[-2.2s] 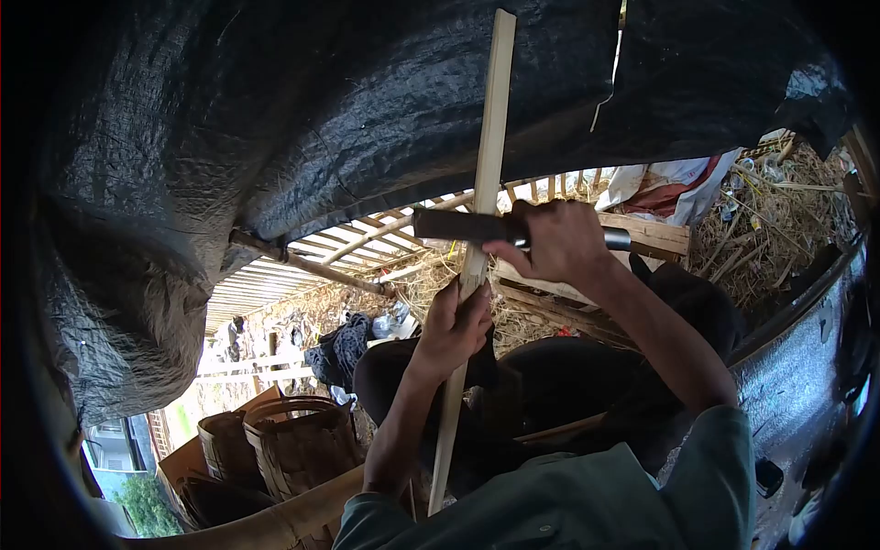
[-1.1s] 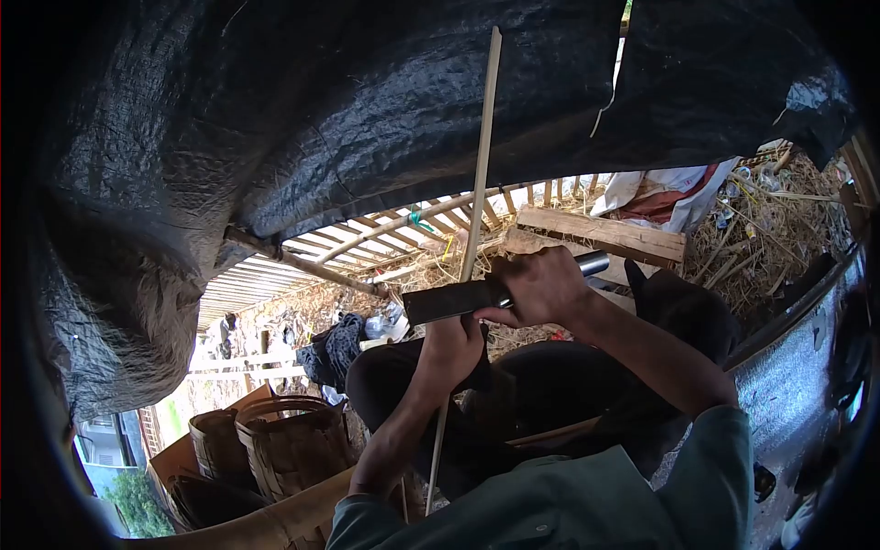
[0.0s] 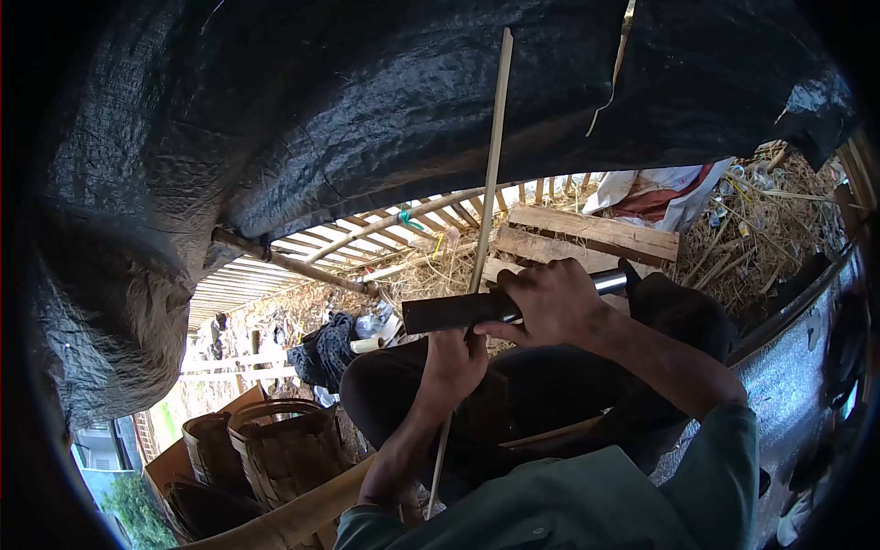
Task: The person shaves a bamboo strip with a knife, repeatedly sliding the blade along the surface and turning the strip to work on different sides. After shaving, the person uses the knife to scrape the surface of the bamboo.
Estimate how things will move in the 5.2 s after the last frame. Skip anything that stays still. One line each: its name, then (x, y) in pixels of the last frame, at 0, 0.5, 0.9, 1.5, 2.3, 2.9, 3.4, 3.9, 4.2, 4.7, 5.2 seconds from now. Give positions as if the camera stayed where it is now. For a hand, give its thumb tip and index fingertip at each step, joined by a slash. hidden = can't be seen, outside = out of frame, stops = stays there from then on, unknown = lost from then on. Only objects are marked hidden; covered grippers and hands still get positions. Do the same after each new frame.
broad dark-bladed knife: (502, 304) (594, 131) (536, 210) (537, 213) (530, 263) (541, 227) (544, 252) (525, 296) (520, 302) (505, 305) (505, 312)
left hand: (476, 322)/(479, 310) (483, 324)/(480, 327) (483, 322)/(492, 339) (484, 322)/(486, 339) (458, 301)/(479, 336) (479, 306)/(496, 339) (463, 301)/(482, 335) (487, 313)/(495, 318) (486, 318)/(490, 319) (471, 310)/(479, 320) (472, 315)/(479, 322)
right hand: (482, 325)/(521, 286) (588, 130)/(610, 165) (519, 231)/(557, 202) (553, 183)/(540, 251) (551, 223)/(509, 291) (515, 256)/(550, 217) (558, 215)/(538, 287) (505, 324)/(535, 287) (500, 324)/(527, 289) (485, 331)/(509, 287) (483, 334)/(508, 292)

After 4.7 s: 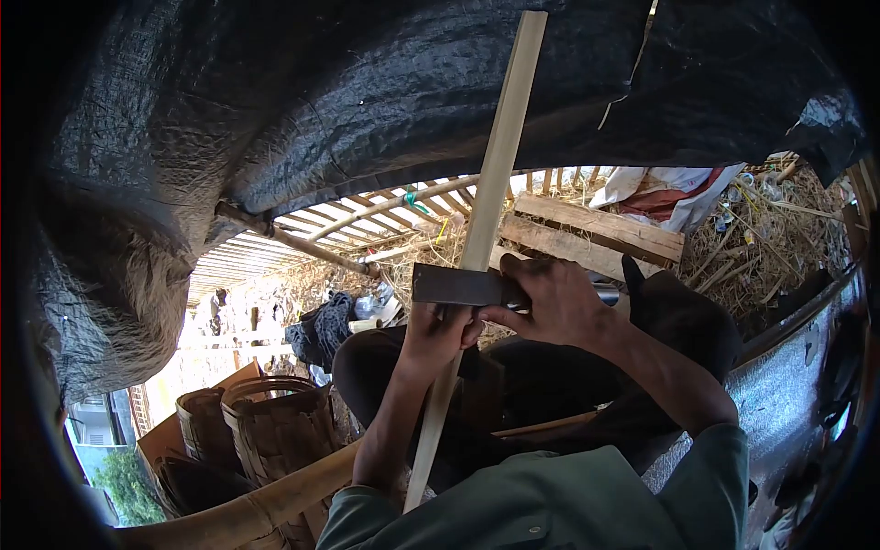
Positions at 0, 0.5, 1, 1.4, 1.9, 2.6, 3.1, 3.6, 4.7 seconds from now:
long flat bamboo strip: (476, 256) (470, 259) (469, 276) (476, 272) (478, 266) (491, 268) (494, 270) (492, 267) (499, 261)
broad dark-bladed knife: (506, 290) (505, 297) (518, 255) (535, 241) (514, 294) (569, 162) (628, 106) (549, 200) (549, 217)
left hand: (471, 294)/(478, 303) (471, 298)/(478, 306) (475, 296)/(475, 305) (485, 293)/(484, 304) (481, 308)/(481, 299) (496, 304)/(490, 314) (494, 325)/(483, 333) (487, 296)/(500, 314) (510, 255)/(519, 278)
right hand: (484, 315)/(511, 272) (482, 318)/(509, 277) (491, 271)/(525, 242) (509, 260)/(538, 235) (492, 320)/(521, 281) (548, 173)/(575, 152) (610, 104)/(629, 120) (528, 210)/(540, 195) (522, 238)/(552, 203)

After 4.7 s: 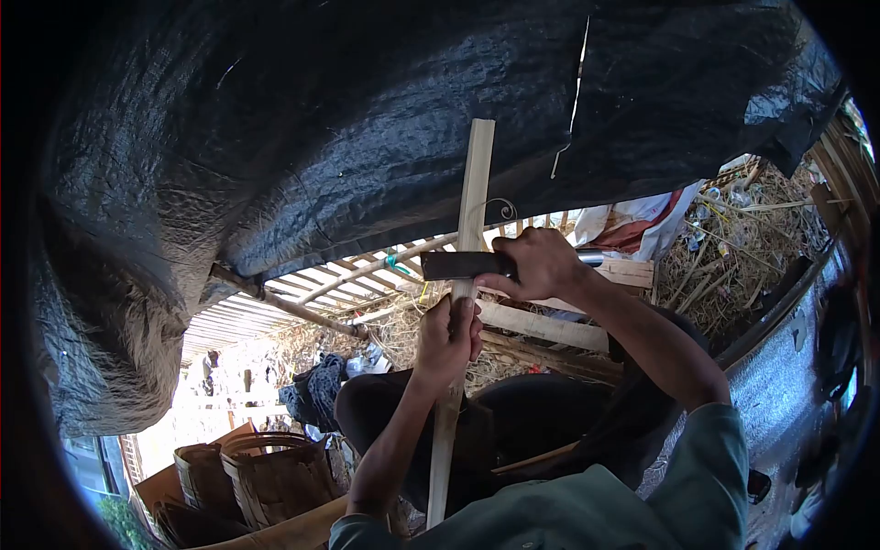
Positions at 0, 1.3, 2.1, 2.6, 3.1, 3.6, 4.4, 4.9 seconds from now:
broad dark-bladed knife: (502, 264) (485, 303) (480, 312) (476, 328) (496, 262) (482, 320) (508, 245) (486, 311)
left hand: (469, 298)/(479, 318) (463, 318)/(473, 323) (443, 304)/(465, 336) (452, 308)/(470, 320) (447, 298)/(463, 335) (448, 304)/(473, 328) (445, 300)/(465, 336) (460, 320)/(467, 327)
right hand: (479, 284)/(505, 252) (465, 327)/(494, 299) (463, 338)/(486, 301) (462, 357)/(483, 317) (475, 281)/(502, 259) (463, 343)/(494, 316) (490, 256)/(510, 245) (468, 334)/(498, 305)

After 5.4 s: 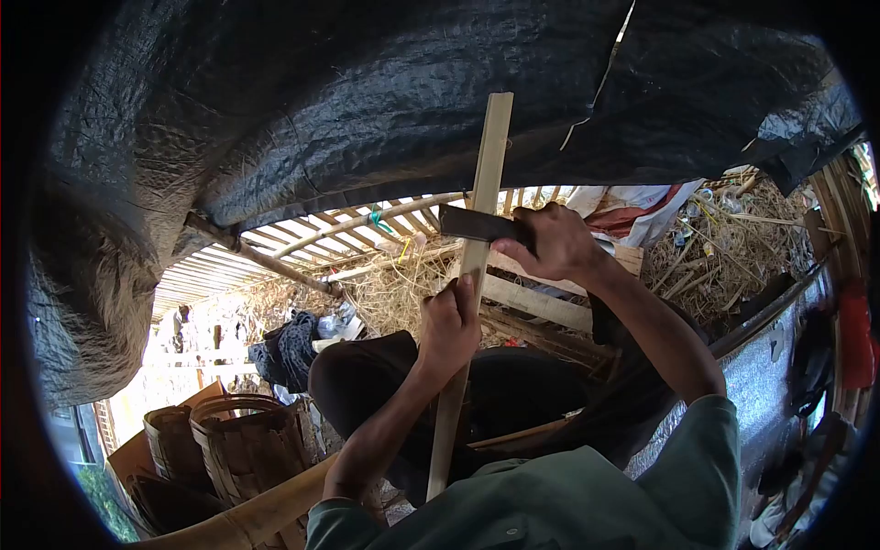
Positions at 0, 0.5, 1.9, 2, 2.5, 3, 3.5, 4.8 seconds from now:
broad dark-bladed knife: (517, 232) (512, 248) (506, 234) (498, 254) (493, 277) (499, 275) (499, 280) (492, 280)
left hand: (466, 282)/(470, 304) (468, 277)/(472, 297) (471, 282)/(471, 294) (471, 286)/(469, 293) (474, 297)/(479, 293) (470, 290)/(475, 303) (485, 294)/(493, 309) (458, 291)/(468, 298)
right hand: (494, 246)/(520, 232) (496, 265)/(516, 249) (485, 254)/(511, 235) (478, 276)/(506, 249) (469, 300)/(492, 276) (479, 296)/(499, 275) (477, 299)/(504, 273) (469, 302)/(502, 269)

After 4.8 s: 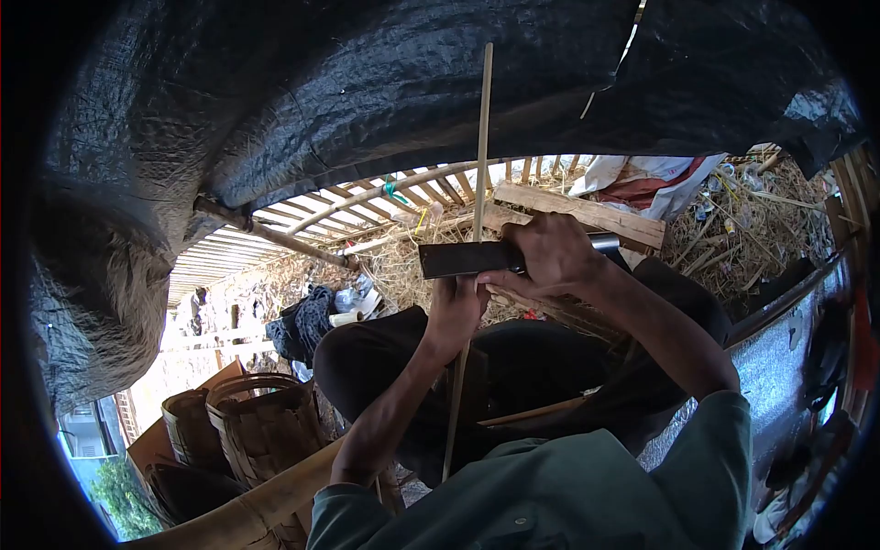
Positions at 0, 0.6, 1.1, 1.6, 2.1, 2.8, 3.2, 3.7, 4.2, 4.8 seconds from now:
long flat bamboo strip: (474, 261) (477, 262) (484, 255) (499, 253) (498, 251) (559, 276) (531, 262) (513, 274) (499, 280) (508, 287)
broad dark-bladed knife: (509, 254) (593, 142) (508, 275) (544, 170) (547, 181) (637, 90) (585, 161) (596, 111) (607, 122) (586, 131)
left hand: (473, 266)/(483, 273) (463, 259)/(483, 288) (482, 272)/(492, 279) (500, 273)/(505, 283) (488, 264)/(496, 286) (538, 311)/(541, 330) (519, 289)/(521, 311) (512, 323)/(508, 314) (495, 304)/(493, 310) (498, 312)/(497, 316)
right hand: (484, 278)/(520, 243) (571, 139)/(606, 160) (489, 299)/(519, 268) (522, 179)/(548, 167) (523, 198)/(551, 180) (627, 81)/(643, 122) (568, 173)/(595, 170) (577, 109)/(603, 126) (588, 121)/(601, 138) (564, 139)/(592, 155)

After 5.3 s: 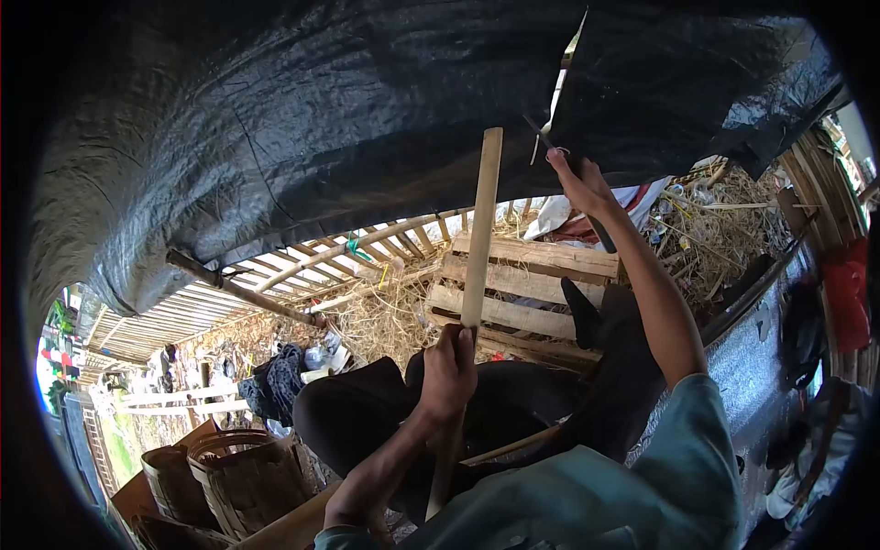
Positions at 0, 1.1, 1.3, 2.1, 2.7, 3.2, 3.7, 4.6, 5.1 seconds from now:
long flat bamboo strip: (470, 316) (477, 312) (463, 303) (452, 306) (451, 305) (443, 304) (446, 309) (440, 308) (458, 319)
broad dark-bladed knife: (567, 168) (520, 185) (597, 166) (475, 324) (547, 181) (486, 298) (495, 252) (470, 301) (560, 155)
left hand: (467, 331)/(468, 337) (477, 329)/(478, 346) (464, 314)/(469, 339) (443, 297)/(456, 320) (437, 306)/(455, 332) (432, 295)/(452, 320) (442, 308)/(456, 328) (438, 312)/(448, 317) (456, 324)/(464, 336)
right hand: (545, 154)/(556, 176) (496, 195)/(528, 209) (575, 140)/(587, 157) (456, 353)/(480, 325) (529, 183)/(552, 194) (468, 320)/(498, 302) (467, 268)/(497, 261) (454, 328)/(475, 298) (536, 135)/(555, 156)

